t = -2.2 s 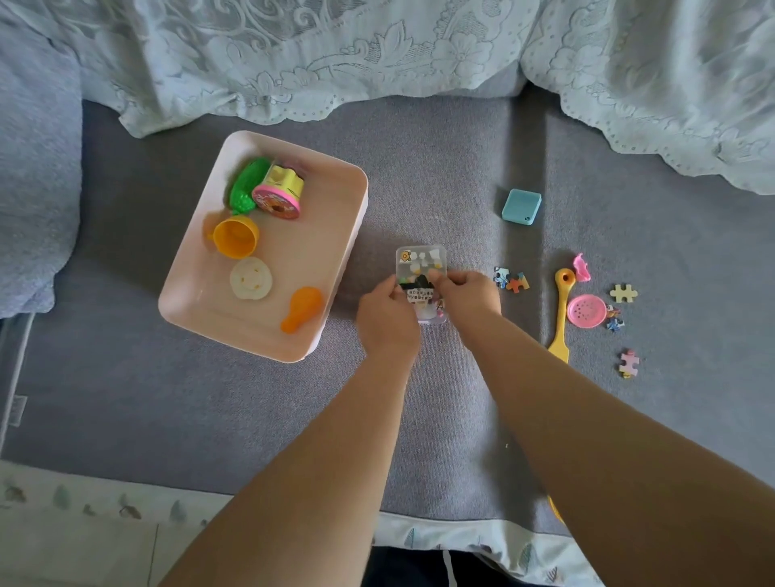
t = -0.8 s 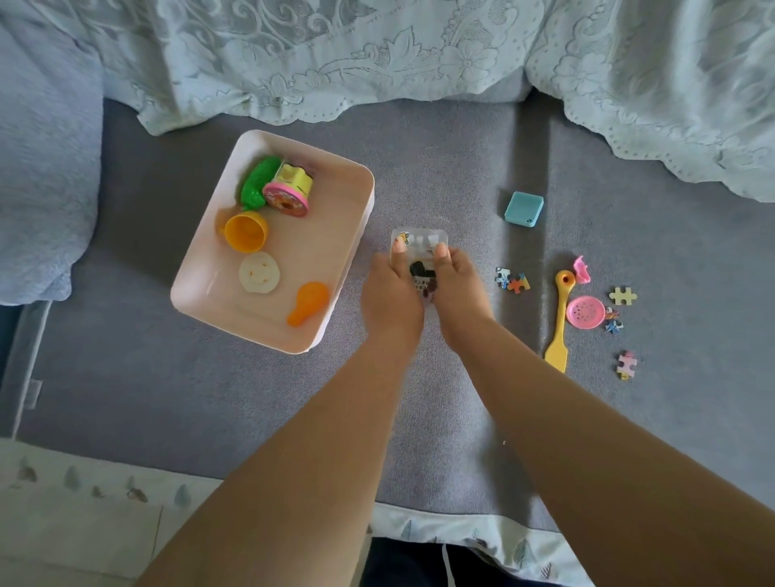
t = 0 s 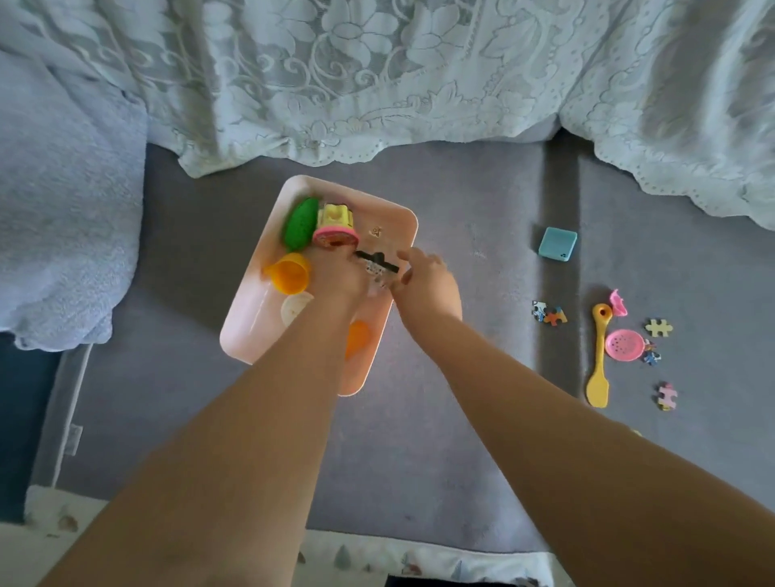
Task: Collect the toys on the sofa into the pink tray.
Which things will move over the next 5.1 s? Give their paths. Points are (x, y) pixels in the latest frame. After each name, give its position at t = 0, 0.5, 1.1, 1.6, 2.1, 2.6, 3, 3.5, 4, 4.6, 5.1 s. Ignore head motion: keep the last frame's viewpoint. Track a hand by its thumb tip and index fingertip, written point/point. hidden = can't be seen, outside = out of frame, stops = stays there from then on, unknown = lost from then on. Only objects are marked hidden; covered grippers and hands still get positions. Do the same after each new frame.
pink tray: (318, 284) (345, 289) (401, 302) stops
clear plastic case with black label: (377, 259) (391, 251) (437, 260) stops
teal square toy: (557, 243) (557, 243) (557, 243) (559, 244) (498, 247) (445, 296) (408, 331) stops
small pink toy piece: (618, 303) (618, 303) (618, 303) (611, 297) (542, 262) (438, 315) stops
blue and white puzzle piece: (539, 311) (539, 311) (539, 311) (539, 311) (539, 311) (539, 311) (539, 311) (544, 318) (440, 320) hidden hidden
yellow toy spatula: (599, 356) (599, 356) (599, 356) (599, 356) (599, 356) (599, 356) (599, 356) (591, 340) (475, 310) (442, 317) (442, 317)
round pink toy plate: (625, 345) (625, 345) (625, 345) (625, 345) (625, 345) (625, 345) (625, 345) (625, 345) (625, 345) (625, 345) (606, 349)
left hand: (350, 253)/(350, 246) (378, 267)/(376, 261) (517, 276)/(523, 240) (545, 265)/(563, 218) (529, 245)/(490, 228) (457, 312)/(434, 294) (548, 338)/(543, 306) (535, 316)/(533, 307) (442, 321)/(436, 312) (544, 353)/(543, 321) (549, 326)/(538, 309)
right hand: (402, 275)/(401, 245) (438, 278)/(422, 247) (583, 294)/(575, 267) (626, 296)/(618, 288) (551, 262)/(535, 250) (539, 307)/(518, 291) (610, 365)/(619, 351) (595, 352)/(594, 349) (477, 321)/(483, 314) (614, 362)/(616, 336) (630, 353)/(623, 342)

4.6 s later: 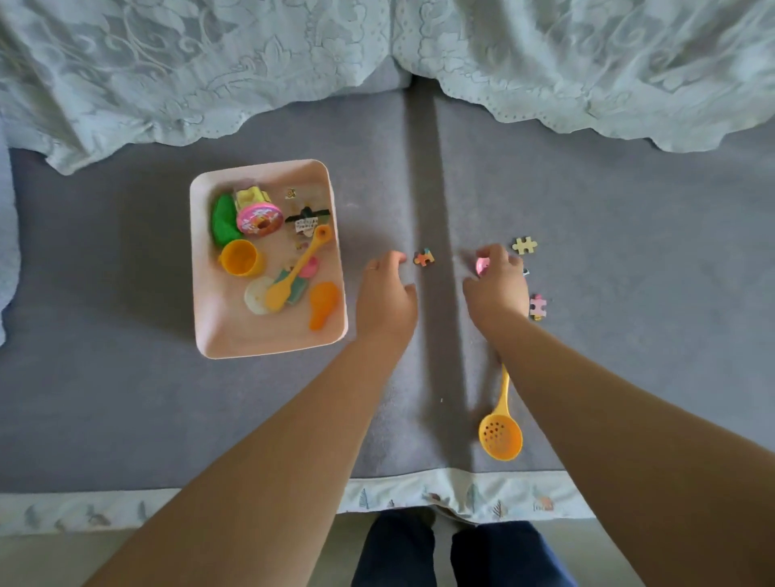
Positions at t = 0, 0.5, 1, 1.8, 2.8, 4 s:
orange puzzle piece: (424, 258) (425, 260) (321, 264) hidden hidden hidden
round pink toy plate: (486, 266) (486, 274) (366, 247) (331, 286) stops
pale yellow puzzle piece: (524, 246) (524, 246) (524, 246) (525, 247) (345, 239) hidden
blue multicolored puzzle piece: (524, 271) (524, 271) (524, 271) (524, 271) (332, 284) hidden
yellow toy strainer spoon: (501, 414) (501, 414) (501, 414) (501, 414) (501, 414) (481, 371)
left hand: (405, 281)/(402, 252) (429, 262)/(419, 249) (329, 260)/(326, 260) (506, 281)/(501, 264) (305, 278)/(298, 273) (484, 362)/(475, 363)
right hand: (477, 280)/(480, 257) (500, 273)/(497, 265) (380, 237)/(377, 239) (544, 256)/(536, 244) (356, 245)/(337, 232) (527, 297)/(532, 308)

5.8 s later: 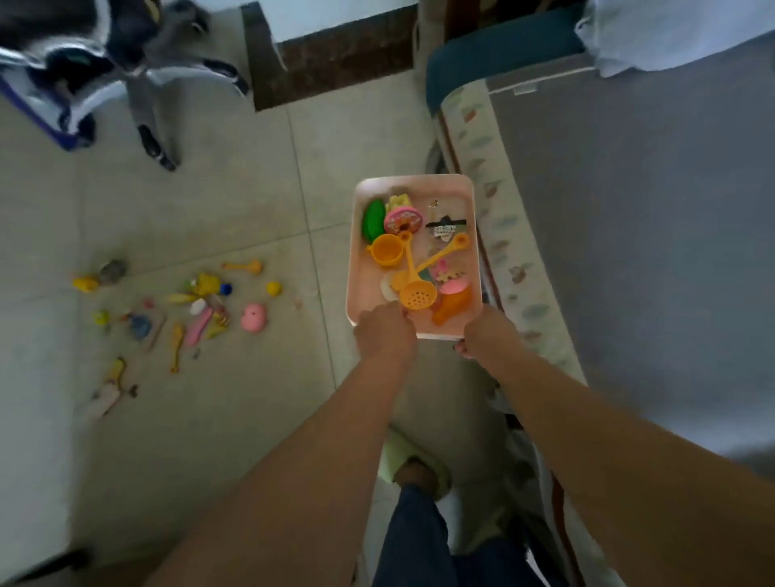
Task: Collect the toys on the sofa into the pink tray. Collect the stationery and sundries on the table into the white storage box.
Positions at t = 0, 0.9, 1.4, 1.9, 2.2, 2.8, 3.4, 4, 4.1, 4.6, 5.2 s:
pink tray: (414, 257) (216, 383) (224, 364) (206, 371) (194, 375) (194, 375) hidden hidden hidden hidden hidden
left hand: (399, 309)/(403, 312) (248, 420)/(248, 413) (261, 392)/(252, 386) (226, 402)/(211, 399) (144, 455)/(111, 464) outside outside outside outside outside unknown
right hand: (470, 325)/(471, 315) (263, 367)/(263, 372) (266, 345)/(268, 343) (241, 369)/(248, 366) (138, 454)/(148, 421) outside outside outside outside outside outside

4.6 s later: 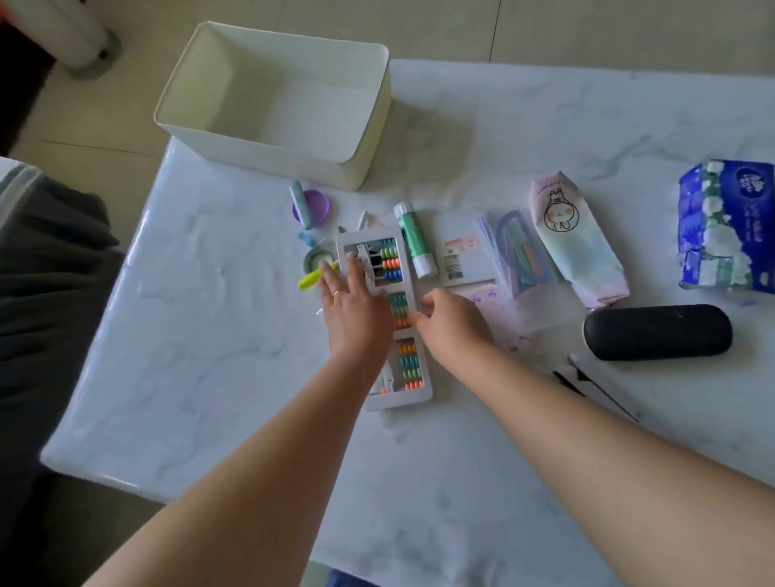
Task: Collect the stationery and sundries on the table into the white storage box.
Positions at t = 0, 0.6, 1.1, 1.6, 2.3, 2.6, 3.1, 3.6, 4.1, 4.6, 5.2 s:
white abacus with colorful beads: (385, 317) (392, 262) (347, 137) (278, 157) (236, 204) stops
white storage box: (276, 104) (276, 104) (238, 122) (218, 206) stops
light blue utility knife: (300, 205) (300, 205) (300, 205) (300, 205) (300, 205) (300, 205) (300, 205) (351, 220) (334, 165) (298, 176) (300, 176)
white chalk stick: (362, 221) (362, 221) (362, 221) (362, 221) (362, 221) (362, 221) (362, 221) (362, 221) (357, 164) (324, 159) (288, 153)
left hand: (377, 289)/(347, 250) (250, 158)/(244, 101) (258, 167)/(263, 172) (269, 231)/(278, 227) (170, 191)/(187, 183) (188, 202)/(199, 193) (284, 207)/(302, 187) (345, 220)/(337, 225) (325, 166)/(323, 171) (275, 167)/(278, 156) (334, 210)/(341, 202)
right hand: (415, 307)/(424, 297) (399, 235)/(408, 245) (355, 107)/(351, 129) (266, 113)/(278, 138) (252, 198)/(254, 191) (258, 190)/(254, 180) (378, 207)/(369, 197) (374, 233)/(382, 227) (355, 179)/(370, 164) (315, 152)/(327, 149) (373, 216)/(375, 225)

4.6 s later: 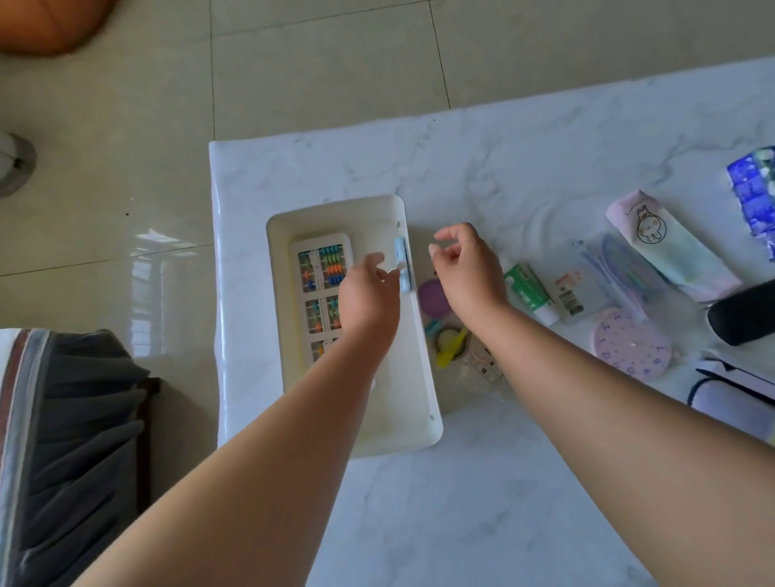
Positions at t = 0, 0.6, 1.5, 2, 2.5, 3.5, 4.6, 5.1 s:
white chalk stick: (427, 241) (381, 243) stops
round purple lid: (435, 298) hidden hidden (461, 285) (421, 243) (378, 281) stops
small pink eraser: hidden hidden (490, 273) (465, 259) (440, 245) (382, 258) stops
yellow-green pen-shaped tool: (452, 347) (452, 347) (452, 347) (452, 347) (452, 347) (452, 347) (379, 296) (385, 300)
left hand: (390, 267)/(380, 252) (454, 288)/(449, 276) (461, 311)/(454, 284) (449, 305)/(450, 290) (423, 250)/(410, 255) (455, 322)/(433, 316) (372, 303)/(368, 294) (465, 336)/(462, 324)
right hand: (435, 242)/(439, 234) (489, 281)/(486, 287) (493, 275)/(493, 270) (506, 269)/(507, 264) (438, 256)/(440, 247) (468, 322)/(476, 319) (420, 286)/(421, 272) (502, 308)/(495, 307)

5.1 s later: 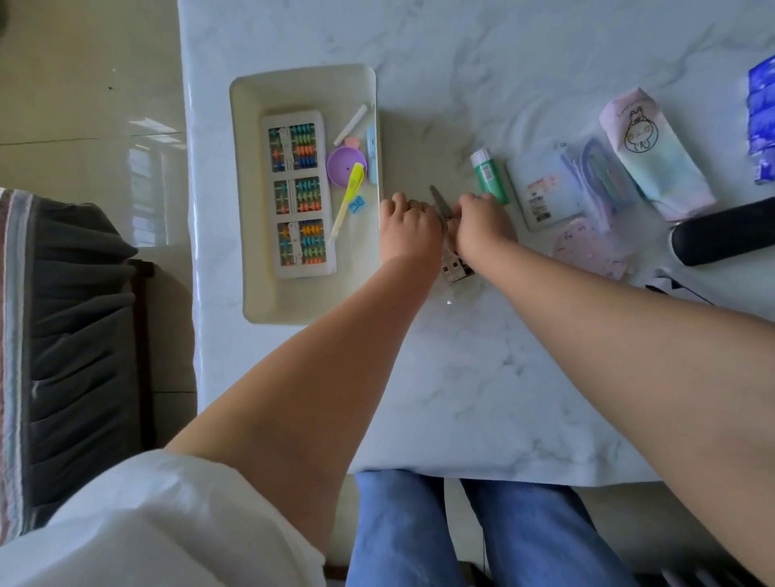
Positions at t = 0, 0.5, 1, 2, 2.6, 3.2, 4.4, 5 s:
small tape roll: (417, 220) (403, 204) (385, 185) (358, 225) stops
pink-handled scissors: (447, 218) (455, 228) (420, 180) (360, 207) stops
green glue stick: (489, 179) (489, 179) (489, 181) (488, 185) (485, 185) (385, 107) (361, 138) (361, 138)
small black block: (472, 233) (472, 233) (472, 233) (472, 233) (485, 238) (361, 151) (330, 154) (330, 154)
small green clip: hidden hidden hidden (484, 224) (484, 224) hidden (488, 234) (474, 185)
small clear packet with label: (454, 269) (454, 269) (454, 269) (454, 269) (454, 269) (454, 269) (459, 278) (451, 228)
left hand: (424, 228)/(424, 218) (434, 230)/(426, 211) (393, 199)/(367, 175) (457, 251)/(446, 228) (483, 237)/(462, 220) (363, 154)/(349, 147) (446, 263)/(437, 235) (435, 214)/(431, 209)
right hand: (467, 207)/(463, 208) (493, 214)/(489, 210) (417, 162)/(426, 150) (492, 211)/(508, 189) (496, 211)/(511, 195) (388, 138)/(401, 131) (490, 232)/(492, 223) (469, 185)/(480, 179)

